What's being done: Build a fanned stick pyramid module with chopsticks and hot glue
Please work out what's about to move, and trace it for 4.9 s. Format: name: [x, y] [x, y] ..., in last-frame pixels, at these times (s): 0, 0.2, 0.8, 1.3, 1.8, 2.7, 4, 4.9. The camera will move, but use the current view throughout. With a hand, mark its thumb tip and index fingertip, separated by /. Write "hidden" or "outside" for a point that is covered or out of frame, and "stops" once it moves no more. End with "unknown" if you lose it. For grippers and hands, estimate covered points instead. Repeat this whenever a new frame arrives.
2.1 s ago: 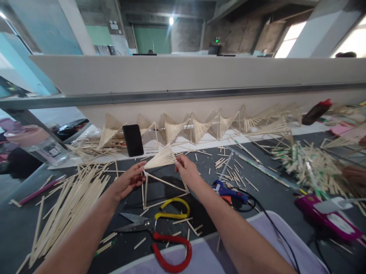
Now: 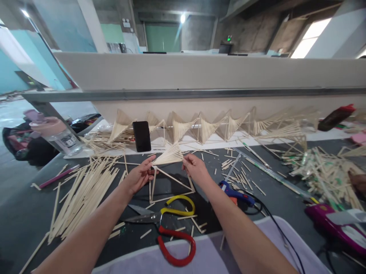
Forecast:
red and yellow scissors: [161, 221] [161, 221] [161, 221] [161, 221] [161, 221] [161, 221] [124, 241] [123, 238]
left hand: [153, 166]/[156, 157] [153, 166]/[156, 157] [152, 165]/[155, 155] [152, 165]/[155, 155] [150, 163]/[151, 159] [148, 162]/[146, 159] [139, 242]/[153, 216] [160, 186]/[159, 187]

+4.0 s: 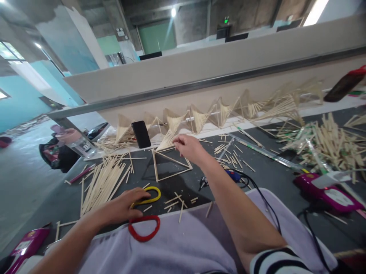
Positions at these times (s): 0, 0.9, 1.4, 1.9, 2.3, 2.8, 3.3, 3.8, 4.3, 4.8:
fanned stick pyramid module: [170, 158] [166, 156] [165, 158] [165, 158] [163, 157] [165, 160] [162, 159] [162, 160] [149, 154] [146, 155]
left hand: [141, 210]/[151, 194] [156, 171]/[156, 173] [150, 169]/[152, 171] [151, 169]/[153, 169] [150, 169]/[152, 169] [150, 169]/[153, 170] [147, 169]/[151, 165] [142, 160]/[145, 160] [124, 153]/[129, 154] [127, 155]/[132, 158]
right hand: [176, 144]/[172, 144] [190, 149]/[186, 148] [203, 130]/[205, 118] [188, 150]/[181, 148] [191, 143]/[191, 143] [258, 93]/[257, 97] [176, 145]/[176, 142] [170, 154]/[171, 155] [167, 152]/[169, 157] [168, 152]/[170, 158]

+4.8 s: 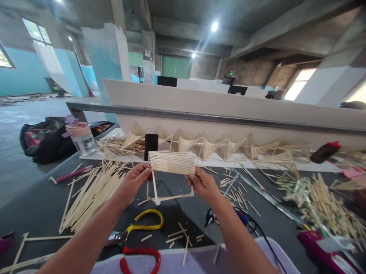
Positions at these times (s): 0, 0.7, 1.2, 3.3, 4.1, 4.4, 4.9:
fanned stick pyramid module: [171, 174] [173, 174] [175, 179] [179, 178] stops
single wooden chopstick: hidden hidden hidden hidden [184, 163] [177, 164] [178, 168]
left hand: [151, 169]/[152, 172] [152, 169]/[154, 170] [146, 168]/[146, 169] [130, 178]/[128, 180] [163, 156]/[163, 153] [163, 158]/[162, 157] [168, 165]/[165, 162]
right hand: [191, 176]/[190, 183] [189, 172]/[187, 177] [187, 174]/[185, 177] [202, 172]/[200, 177] [214, 167]/[206, 164] [199, 175]/[190, 166] [198, 180]/[190, 175]

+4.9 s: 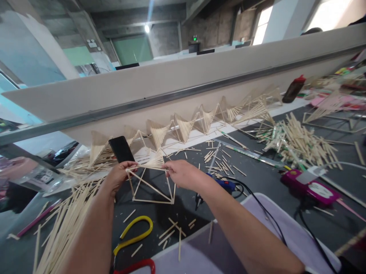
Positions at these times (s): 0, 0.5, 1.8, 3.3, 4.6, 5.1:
fanned stick pyramid module: [152, 177] [153, 177] [148, 164] [150, 166] [149, 169] [156, 175]
left hand: [139, 167]/[138, 165] [141, 167]/[138, 165] [126, 161]/[128, 153] [134, 165]/[135, 152] [132, 165]/[136, 156] [141, 167]/[145, 161]
right hand: [171, 172]/[162, 171] [174, 175]/[168, 174] [176, 170]/[176, 176] [174, 168]/[171, 171] stops

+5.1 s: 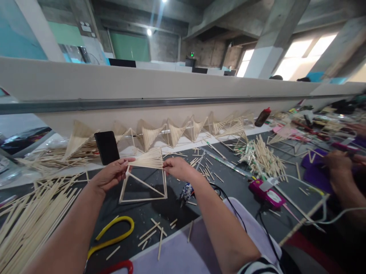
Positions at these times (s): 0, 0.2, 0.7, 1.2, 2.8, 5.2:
fanned stick pyramid module: [146, 174] [147, 176] [148, 176] [143, 169] [142, 173] [138, 177]
red and yellow scissors: [94, 259] [94, 259] [94, 259] [94, 259] [94, 259] [164, 144]
single wooden chopstick: [146, 167] [147, 167] [147, 166] [142, 164] [143, 163] [115, 146]
left hand: [130, 165]/[135, 160] [132, 166]/[136, 161] [132, 168]/[135, 162] [123, 163]/[128, 157] [124, 163]/[125, 158] [106, 157]/[104, 154]
right hand: [165, 170]/[163, 172] [165, 170]/[163, 173] [164, 169]/[162, 168] [165, 166]/[161, 166] [166, 167]/[163, 167] [168, 155]/[162, 141]

